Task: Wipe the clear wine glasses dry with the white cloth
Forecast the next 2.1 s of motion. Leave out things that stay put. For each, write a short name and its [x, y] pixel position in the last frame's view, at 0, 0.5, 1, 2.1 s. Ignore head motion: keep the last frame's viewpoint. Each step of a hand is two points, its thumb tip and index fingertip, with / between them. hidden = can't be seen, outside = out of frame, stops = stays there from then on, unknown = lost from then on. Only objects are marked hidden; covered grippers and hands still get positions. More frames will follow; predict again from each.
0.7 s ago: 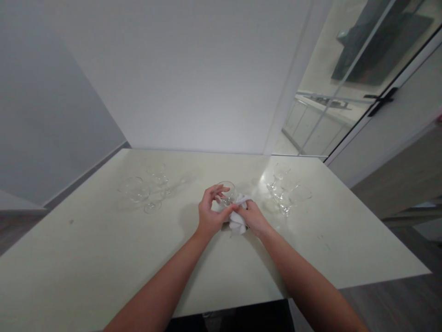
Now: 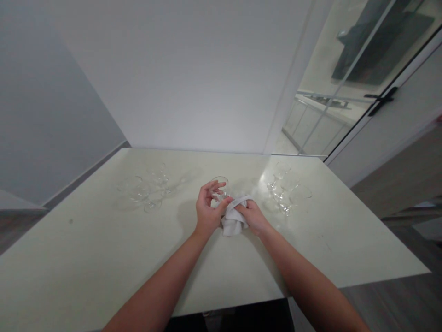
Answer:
clear wine glass: [220, 190] [207, 182] [253, 180] [263, 174]
white cloth: [234, 218] [234, 226] [231, 236] [239, 237]
left hand: [232, 199]/[218, 183] [220, 189]/[206, 177] [264, 184]/[256, 171] [271, 178]/[262, 164]
right hand: [234, 204]/[231, 205] [226, 215]/[228, 223] [225, 224]/[223, 224] [227, 220]/[217, 217]

